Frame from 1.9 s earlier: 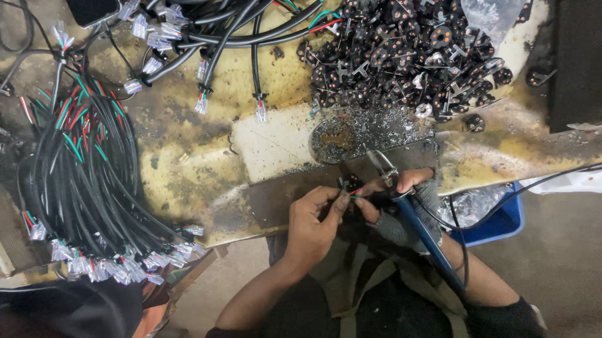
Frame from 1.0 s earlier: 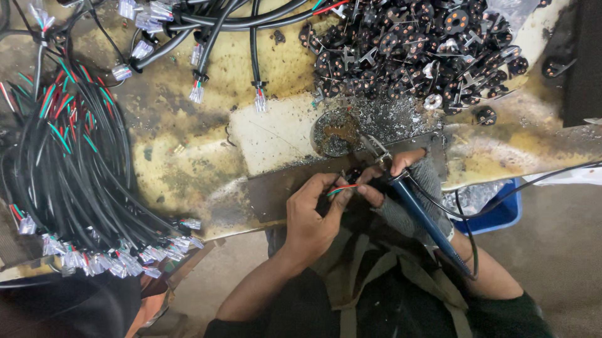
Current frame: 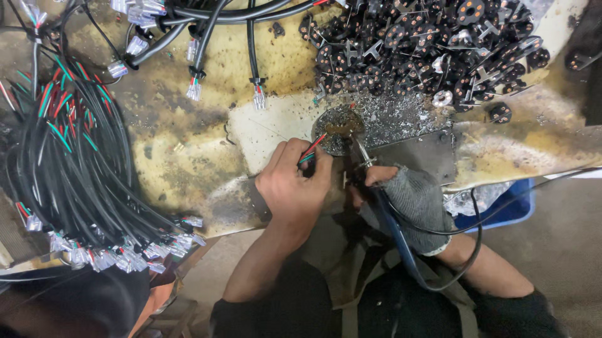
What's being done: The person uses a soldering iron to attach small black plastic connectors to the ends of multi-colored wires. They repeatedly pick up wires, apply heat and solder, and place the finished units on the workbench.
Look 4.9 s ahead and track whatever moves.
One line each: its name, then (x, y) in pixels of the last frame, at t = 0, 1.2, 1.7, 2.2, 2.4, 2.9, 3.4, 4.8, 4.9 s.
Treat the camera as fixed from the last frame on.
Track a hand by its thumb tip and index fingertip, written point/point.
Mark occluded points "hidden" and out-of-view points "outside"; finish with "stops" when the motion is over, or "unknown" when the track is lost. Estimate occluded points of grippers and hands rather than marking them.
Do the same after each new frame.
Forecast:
blue-handled soldering iron: (386, 211) (425, 240) (425, 240) (434, 237) (430, 236) (423, 229) (403, 204) (417, 205) (419, 207)
black cable with colored wires and clear terminals: (303, 163) (338, 194) (338, 193) (340, 191) (338, 190) (339, 188) (339, 190) (306, 166) (307, 178)
round black connector with metal bracket: (355, 176) (355, 176) (355, 176) (355, 176) (355, 176) (355, 176) (353, 184) (333, 170) (338, 182)
left hand: (317, 148)/(309, 155) (359, 181)/(350, 181) (361, 180)/(351, 182) (363, 181)/(351, 183) (362, 181)/(350, 185) (360, 178)/(350, 180) (361, 184)/(351, 176) (327, 153)/(319, 160) (331, 162)/(324, 170)
right hand: (384, 176)/(368, 190) (398, 204)/(407, 210) (400, 208)/(400, 216) (402, 203)/(413, 201) (394, 209)/(405, 207) (384, 209)/(391, 204) (387, 173)/(387, 168) (378, 192)/(404, 175) (371, 197)/(385, 181)

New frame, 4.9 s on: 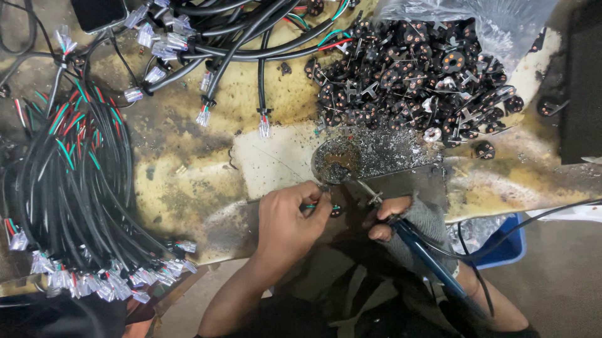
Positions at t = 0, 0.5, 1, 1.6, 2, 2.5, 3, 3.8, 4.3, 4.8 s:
blue-handled soldering iron: (414, 242) (384, 239) (398, 252) (425, 271) (427, 273) (430, 278) (435, 266) (414, 262) (425, 176) (413, 227)
black cable with colored wires and clear terminals: (304, 207) (330, 227) (323, 227) (331, 225) (332, 226) (333, 228) (332, 226) (332, 224) (335, 216) (336, 213)
round black connector with metal bracket: (335, 210) (345, 217) (343, 219) (348, 214) (349, 215) (349, 214) (349, 213) (347, 211) (350, 208) (349, 206)
round black connector with metal bracket: hidden hidden hidden hidden hidden hidden hidden hidden (406, 138) (388, 189)
left hand: (328, 193)/(320, 200) (347, 228)/(348, 223) (341, 222)/(334, 219) (349, 219)/(336, 221) (350, 220)/(337, 222) (351, 221)/(338, 223) (347, 218)/(337, 218) (346, 221)/(337, 218) (349, 212)/(340, 212) (349, 208)/(339, 207)
right hand: (366, 230)/(380, 215) (364, 230)/(371, 213) (370, 232)/(390, 212) (389, 244)/(393, 260) (393, 245)/(402, 244) (402, 241)/(404, 254) (395, 237)/(398, 243) (388, 226)/(384, 234) (409, 142)/(409, 146) (402, 201)/(395, 188)

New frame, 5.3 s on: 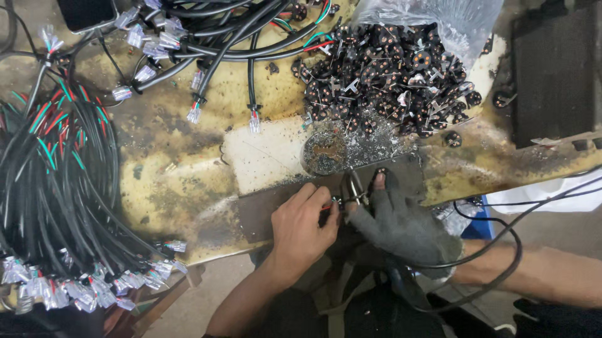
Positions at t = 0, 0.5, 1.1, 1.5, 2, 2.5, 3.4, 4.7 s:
blue-handled soldering iron: (384, 242) (390, 223) (397, 218) (386, 222) (394, 219) (413, 212) (407, 216) (382, 226)
black cable with colored wires and clear terminals: (323, 212) (329, 213) (296, 202) (231, 59) stops
black cable with colored wires and clear terminals: hidden hidden hidden (95, 214) (166, 197) (331, 225) (328, 212) (300, 182)
round black connector with metal bracket: (337, 201) (341, 200) (329, 189) hidden hidden hidden hidden hidden
round black connector with metal bracket: (378, 177) (364, 180) (364, 185) (351, 188) (344, 196) stops
left hand: (335, 206)/(324, 205) (340, 208)/(330, 207) (301, 201)/(302, 194) (103, 204)/(64, 226) (171, 206)/(168, 195) (343, 222)/(339, 228) (337, 208)/(336, 202) (310, 179)/(300, 178)
right hand: (367, 209)/(351, 195) (354, 203)/(375, 185) (353, 194)/(380, 181) (363, 203)/(368, 191) (354, 206)/(371, 195) (359, 204)/(382, 184) (351, 215)/(370, 193) (382, 198)/(366, 212)

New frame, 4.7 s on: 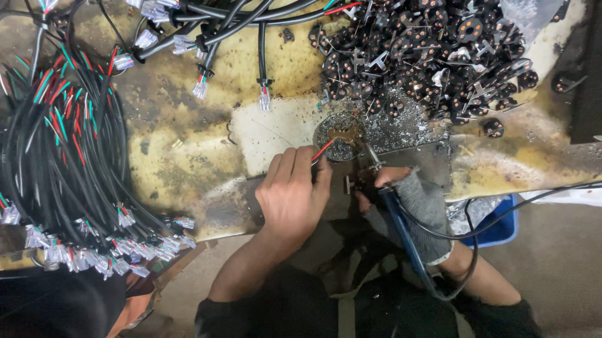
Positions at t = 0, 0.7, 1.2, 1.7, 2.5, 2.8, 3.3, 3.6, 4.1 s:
blue-handled soldering iron: (397, 214) (426, 250) (441, 247) (442, 252) (449, 259) (451, 254) (432, 259) (416, 254) (415, 220)
black cable with colored wires and clear terminals: (312, 162) (334, 202) (334, 202) (343, 199) (346, 201) (346, 200) (348, 202) (348, 201) (339, 198)
left hand: (324, 160)/(313, 158) (354, 197)/(347, 189) (354, 198)/(346, 195) (364, 195)/(352, 191) (363, 197)/(352, 193) (361, 197)/(351, 192) (365, 199)/(353, 194) (365, 198)/(352, 193) (356, 199)/(347, 189)
right hand: (400, 185)/(381, 198) (395, 213)/(408, 206) (402, 207)/(408, 198) (408, 218)/(417, 215) (412, 222)/(408, 232) (408, 219)/(407, 223) (388, 230)/(406, 225) (399, 242)/(386, 230) (377, 200)/(400, 189)

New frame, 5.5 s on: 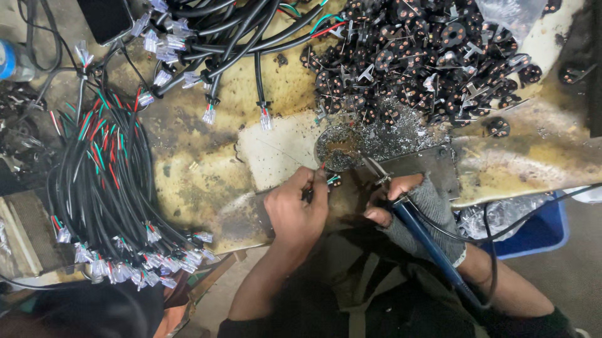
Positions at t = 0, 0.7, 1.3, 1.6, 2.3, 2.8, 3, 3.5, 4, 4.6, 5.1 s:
blue-handled soldering iron: (418, 228) (399, 239) (405, 236) (410, 236) (439, 271) (467, 271) (469, 266) (458, 270) (464, 269) (479, 253) (456, 269)
black cable with colored wires and clear terminals: (309, 190) (341, 209) (334, 209) (339, 212) (347, 214) (351, 215) (350, 215) (351, 215) stops
round black connector with metal bracket: (335, 180) (355, 199) (352, 202) (353, 199) (360, 200) (364, 201) stops
left hand: (319, 174)/(314, 186) (347, 203)/(340, 215) (345, 210)/(342, 210) (354, 205)/(344, 208) (364, 206)/(353, 208) (366, 211)/(355, 212) (365, 210)/(355, 210) stops
right hand: (372, 215)/(395, 202) (376, 214)/(379, 199) (387, 209)/(379, 211) (375, 216)/(392, 198) (408, 236)/(410, 242) (428, 224)/(437, 236) (432, 227)/(435, 229) (420, 234)/(430, 235) (421, 241)/(429, 233) (426, 221)/(433, 224) (412, 238)/(429, 228)

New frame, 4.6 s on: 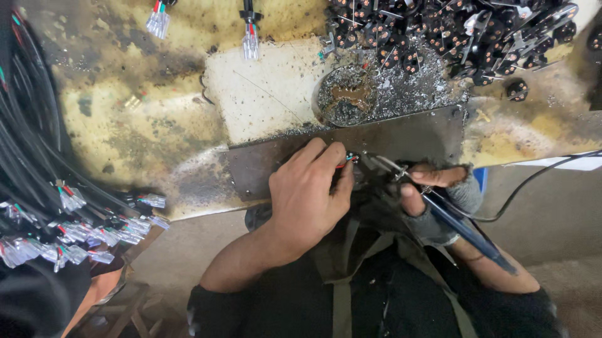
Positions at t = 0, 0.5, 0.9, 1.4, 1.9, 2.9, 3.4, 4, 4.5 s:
blue-handled soldering iron: (444, 211) (411, 222) (411, 223) (402, 221) (408, 197) (397, 199) (414, 212) (436, 235) (424, 236)
left hand: (350, 168)/(340, 162) (350, 167)/(339, 164) (351, 167)/(342, 164) (350, 162)/(335, 144) (341, 164)/(333, 157) (342, 166)/(340, 157) (349, 171)/(345, 164) (358, 170)/(352, 161) (356, 169)/(348, 167)
right hand: (399, 180)/(404, 183) (375, 194)/(391, 185) (369, 206)/(375, 196) (363, 200)/(381, 198) (380, 178)/(394, 170) (371, 192)/(383, 171) (383, 182)/(416, 166) (406, 198)/(412, 191) (394, 203)/(392, 203)

